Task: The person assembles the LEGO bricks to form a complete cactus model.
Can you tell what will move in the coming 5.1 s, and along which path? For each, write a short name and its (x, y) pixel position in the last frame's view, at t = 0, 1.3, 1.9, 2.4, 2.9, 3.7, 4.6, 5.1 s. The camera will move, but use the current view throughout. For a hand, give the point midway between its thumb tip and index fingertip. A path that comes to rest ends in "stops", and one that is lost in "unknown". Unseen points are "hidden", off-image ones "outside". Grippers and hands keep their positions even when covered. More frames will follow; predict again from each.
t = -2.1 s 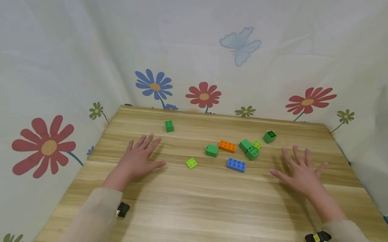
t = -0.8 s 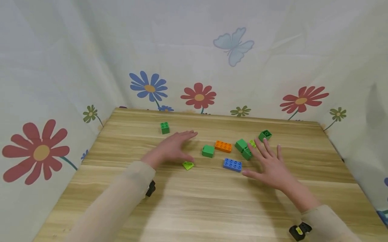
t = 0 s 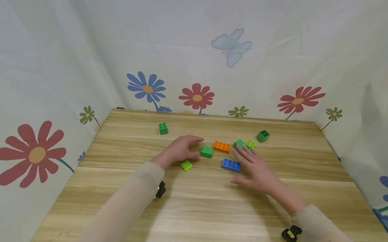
green square brick: (207, 152) (207, 151) (203, 151) (192, 148) (195, 151) (199, 154) stops
left hand: (199, 147) (201, 150) (197, 150) (186, 147) (189, 149) (196, 153) (200, 151) (196, 150)

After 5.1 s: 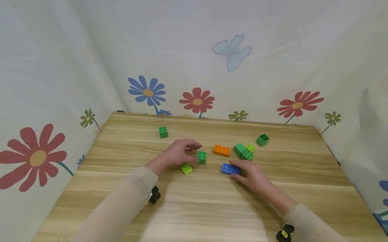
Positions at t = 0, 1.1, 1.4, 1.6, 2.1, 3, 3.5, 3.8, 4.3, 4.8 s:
long blue brick: (230, 169) (229, 168) (227, 165) (226, 162) (219, 152) (209, 152) stops
right hand: (226, 167) (224, 167) (223, 164) (221, 161) (215, 152) (205, 150) stops

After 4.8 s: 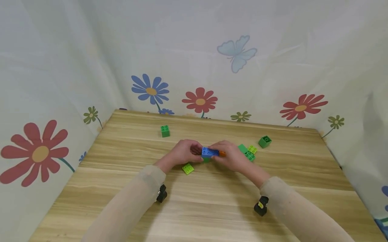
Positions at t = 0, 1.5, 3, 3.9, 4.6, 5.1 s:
flat lime square brick: (188, 169) (188, 169) (188, 169) (191, 167) (200, 153) (203, 150)
left hand: (199, 154) (197, 153) (185, 168) (187, 167) (196, 153) (200, 150)

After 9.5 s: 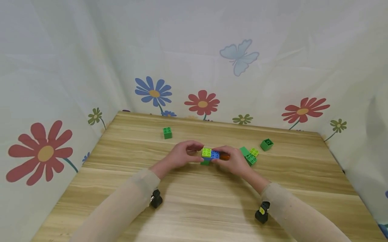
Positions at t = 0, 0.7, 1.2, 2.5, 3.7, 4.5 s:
long orange brick: (224, 157) (224, 157) (224, 157) (225, 153) (224, 153) (218, 144)
right hand: (208, 154) (208, 154) (212, 154) (222, 151) (222, 152) (217, 145)

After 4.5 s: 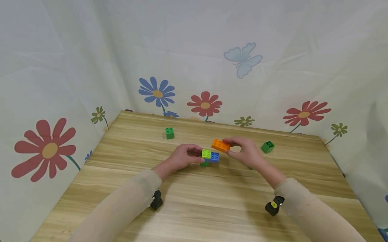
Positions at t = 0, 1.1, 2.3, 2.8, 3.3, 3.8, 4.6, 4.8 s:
long orange brick: (221, 145) (206, 150) stops
left hand: (201, 155) (201, 154) (200, 155) (200, 155) (200, 155) (197, 154) (174, 140) (171, 136)
right hand: (219, 146) (205, 150) stops

